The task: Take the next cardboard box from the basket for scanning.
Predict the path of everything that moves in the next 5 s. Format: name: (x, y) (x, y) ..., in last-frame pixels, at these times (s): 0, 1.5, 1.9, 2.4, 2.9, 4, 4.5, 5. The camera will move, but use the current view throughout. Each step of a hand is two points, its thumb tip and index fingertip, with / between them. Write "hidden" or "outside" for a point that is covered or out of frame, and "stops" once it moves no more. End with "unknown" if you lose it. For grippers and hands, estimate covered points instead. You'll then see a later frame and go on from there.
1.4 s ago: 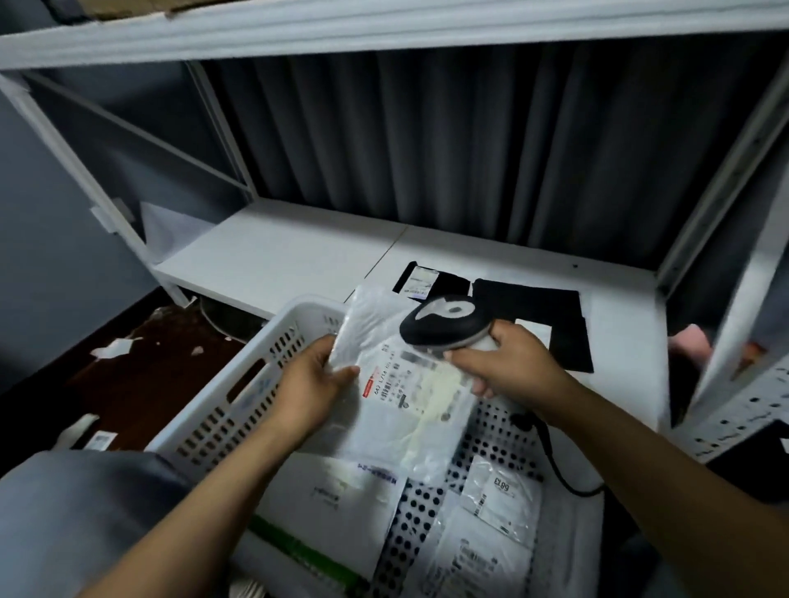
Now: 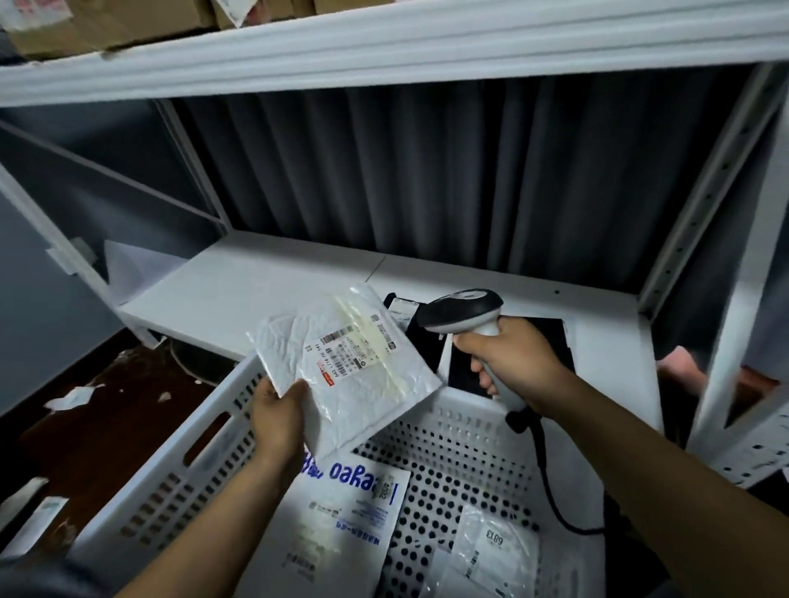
black and grey barcode scanner: (469, 321) (367, 431) (353, 439) (355, 434) (357, 439) (421, 390) (409, 390) (431, 366)
white mailer with red-marked label: (345, 367) (396, 325) stops
white mailer with blue lettering: (327, 530) (327, 530) (322, 534) (331, 537) (347, 540) (298, 434) (235, 383) (259, 373)
left hand: (306, 386)/(303, 366) (291, 519)/(276, 495) (302, 541)/(267, 506) (311, 551)/(263, 504) (308, 554)/(268, 525) (203, 488)/(205, 466) (178, 460)/(173, 440) (203, 451)/(197, 431)
right hand: (456, 337)/(466, 350) (364, 450)/(378, 446) (352, 455)/(367, 455) (353, 448)/(367, 447) (354, 454)/(369, 454) (412, 415)/(427, 426) (402, 417)/(419, 430) (422, 390)/(444, 415)

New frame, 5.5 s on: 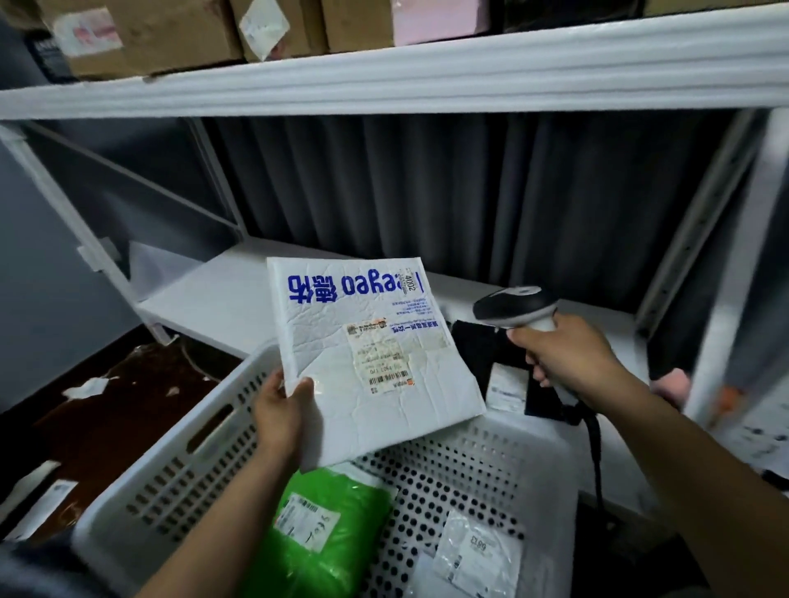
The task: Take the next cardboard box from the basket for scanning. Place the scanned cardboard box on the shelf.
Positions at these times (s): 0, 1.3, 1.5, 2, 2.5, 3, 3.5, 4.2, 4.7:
black and grey barcode scanner: (523, 314) (573, 319) (529, 330) (383, 438) (350, 437) (358, 454) (371, 418) (444, 399) (484, 371)
white mailer with blue lettering: (370, 355) (524, 369) stops
green plastic mailer: (314, 536) (314, 536) (314, 536) (314, 536) (314, 536) (302, 465) (296, 469) (239, 500) (285, 421)
left hand: (309, 383)/(309, 366) (472, 350)/(464, 338) (435, 360)/(438, 345) (293, 507)/(290, 480) (290, 528)/(276, 492) (298, 516)/(285, 501) (320, 494)/(316, 479) (286, 421)/(266, 408) (289, 398)/(264, 386)
right hand: (509, 328)/(519, 340) (566, 332)/(576, 346) (523, 347)/(532, 356) (381, 459)/(396, 451) (352, 449)/(362, 450) (358, 469)/(367, 469) (367, 437)/(379, 431) (424, 425)/(432, 447) (463, 393)/(470, 412)

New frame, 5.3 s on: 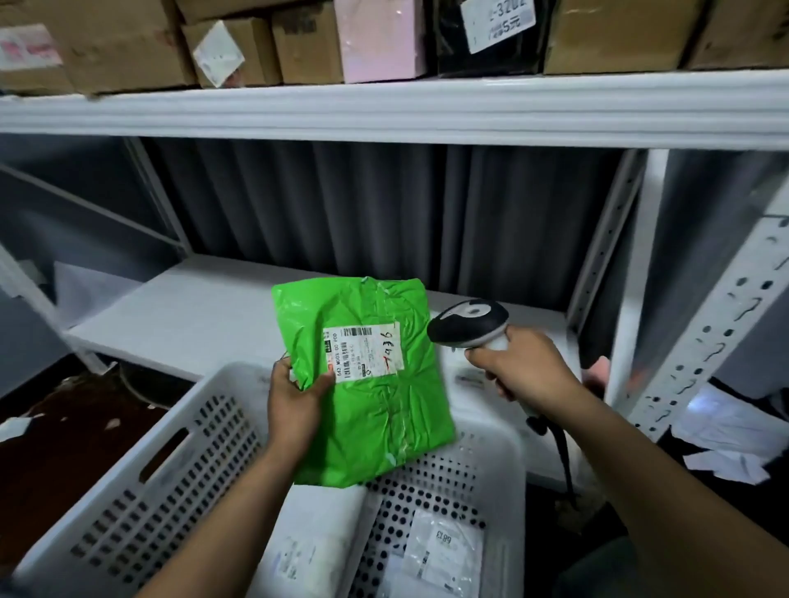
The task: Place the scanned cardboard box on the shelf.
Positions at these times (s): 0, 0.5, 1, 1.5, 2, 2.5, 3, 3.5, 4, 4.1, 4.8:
black and grey barcode scanner: (473, 329) (538, 308) (491, 318) (363, 405) (330, 445) (332, 423) (363, 408) (396, 363) (390, 381) (394, 375) (418, 344)
green plastic mailer: (364, 376) (467, 344) (470, 358) stops
white padded mailer marked 4003: (308, 543) (308, 543) (308, 543) (308, 543) (289, 530) (303, 521) (281, 500) (253, 420) (262, 426) (260, 426) (302, 396)
left hand: (330, 371)/(308, 359) (443, 328)/(436, 326) (428, 338)/(423, 330) (316, 495)/(310, 475) (274, 545)/(249, 526) (268, 522)/(261, 516) (238, 492)/(242, 468) (191, 416)/(193, 390) (209, 398)/(214, 378) (204, 398)/(211, 378) (238, 391)/(243, 372)
right hand: (470, 350)/(479, 354) (530, 325)/(546, 330) (484, 332)/(497, 336) (361, 420)/(372, 413) (333, 460)/(344, 461) (329, 439)/(342, 441) (363, 434)/(374, 433) (388, 388)/(392, 380) (394, 406)/(412, 404) (398, 400)/(416, 397) (415, 373)/(431, 371)

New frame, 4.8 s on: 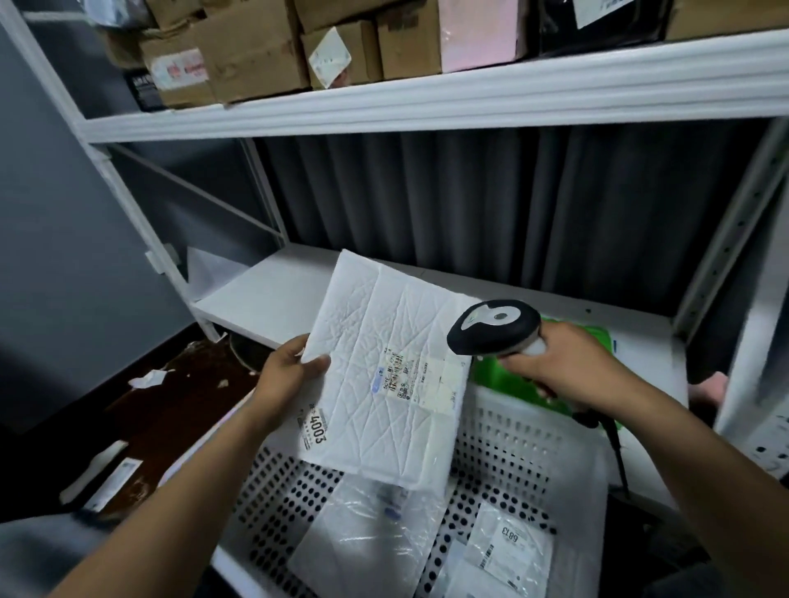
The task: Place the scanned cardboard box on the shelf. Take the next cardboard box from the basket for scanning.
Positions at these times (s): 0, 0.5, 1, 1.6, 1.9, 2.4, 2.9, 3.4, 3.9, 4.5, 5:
black and grey barcode scanner: (499, 330) (629, 297) (613, 305) (484, 362) (428, 434) (405, 436) (403, 413) (460, 352) (476, 345) (487, 334) (481, 324)
white padded mailer marked 4003: (382, 372) (503, 320) (547, 366) (567, 359) stops
glossy bubble mailer with blue-marked label: (367, 536) (367, 536) (367, 536) (367, 536) (367, 536) (376, 450) (381, 428) (286, 489) hidden (353, 368) (351, 355)
left hand: (327, 362)/(332, 345) (469, 310)/(469, 298) (520, 332)/(505, 324) (402, 419)/(402, 404) (352, 494)/(341, 475) (351, 525)/(324, 493) (348, 477)/(345, 488) (318, 451)/(328, 436) (306, 423)/(303, 392) (321, 373)/(310, 359) (311, 369)/(304, 357)
right hand: (495, 359)/(511, 358) (617, 314)/(625, 326) (603, 319)/(611, 332) (479, 379)/(490, 381) (430, 444)/(441, 446) (405, 448)/(414, 449) (402, 427)/(412, 424) (452, 372)/(459, 373) (456, 358)/(449, 366) (472, 351)/(476, 363) (469, 344)/(479, 358)

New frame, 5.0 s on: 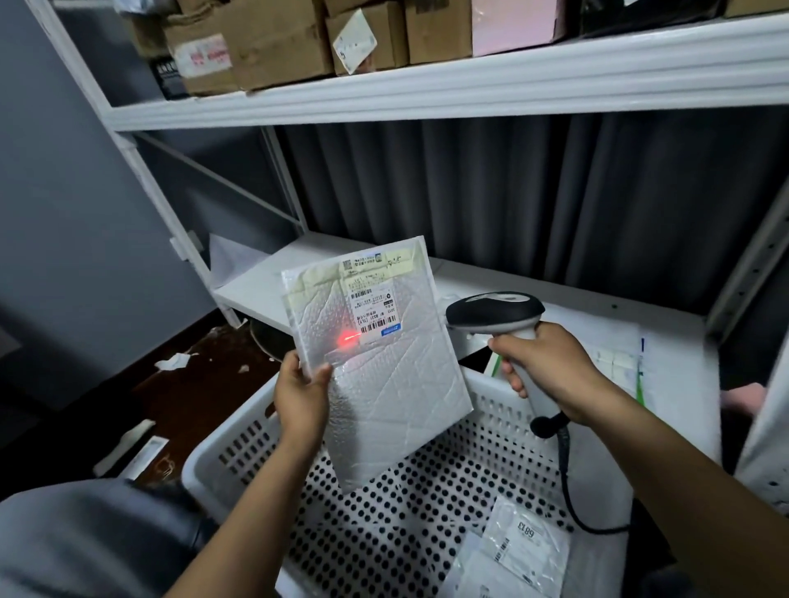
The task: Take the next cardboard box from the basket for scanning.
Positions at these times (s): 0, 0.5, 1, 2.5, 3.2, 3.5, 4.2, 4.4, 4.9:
black and grey barcode scanner: (503, 322) (514, 316) (641, 305) (529, 435) (528, 420) (524, 418) (516, 394) (523, 389) (525, 385)
glossy bubble mailer with blue-marked label: (376, 358) (407, 364) (546, 322) (585, 354) stops
small white packet marked 1601: (493, 580) (493, 580) hidden outside (476, 527) (489, 477) (403, 421) (405, 417) (422, 425)
left hand: (329, 362)/(321, 350) (354, 359)/(344, 345) (491, 306)/(487, 293) outside/(481, 581) (443, 502)/(448, 508) (447, 456)/(456, 449) (399, 460)/(397, 446) (399, 457)/(398, 447) (413, 461)/(411, 450)
right hand: (490, 342)/(500, 357) (506, 338)/(512, 351) (627, 322)/(642, 323) (531, 455)/(546, 455) (533, 441)/(543, 440) (521, 441)/(523, 439) (510, 418)/(520, 430) (514, 414)/(528, 428) (519, 406)/(533, 421)

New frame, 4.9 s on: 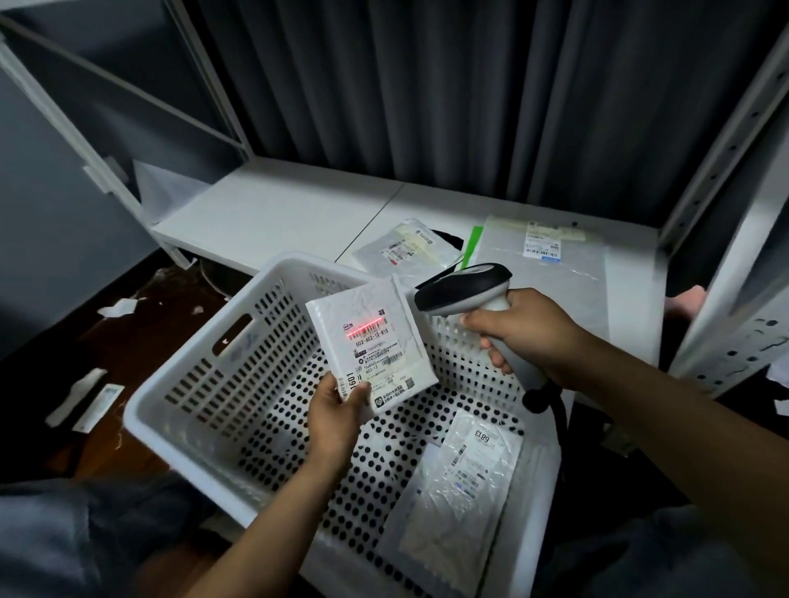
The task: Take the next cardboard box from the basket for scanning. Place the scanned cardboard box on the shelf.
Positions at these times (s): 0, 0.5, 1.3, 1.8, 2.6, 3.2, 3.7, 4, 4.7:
black and grey barcode scanner: (471, 296) (521, 247) (475, 237) (490, 332) (510, 368) (445, 292) (449, 271) (462, 260) (512, 219)
small white packet marked 1601: (372, 348) (412, 253) (420, 251) (420, 253) (420, 253) (420, 253) hidden hidden hidden
long narrow white bubble mailer: (461, 499) (461, 499) (461, 499) (461, 499) (459, 472) (342, 388) (324, 354) (338, 354) (376, 266)
left hand: (363, 383)/(361, 373) (400, 277)/(401, 259) (395, 237)/(384, 226) (428, 388)/(433, 370) (442, 462)/(443, 463) (316, 361)/(324, 349) (308, 324)/(312, 316) (320, 323)/(325, 315) (340, 264)/(347, 250)
right hand: (464, 319)/(477, 332) (517, 264)/(529, 263) (474, 248)/(483, 249) (495, 350)/(514, 353) (512, 387)/(534, 380) (444, 323)/(453, 311) (452, 299)/(462, 296) (462, 290)/(477, 295) (501, 241)/(507, 256)

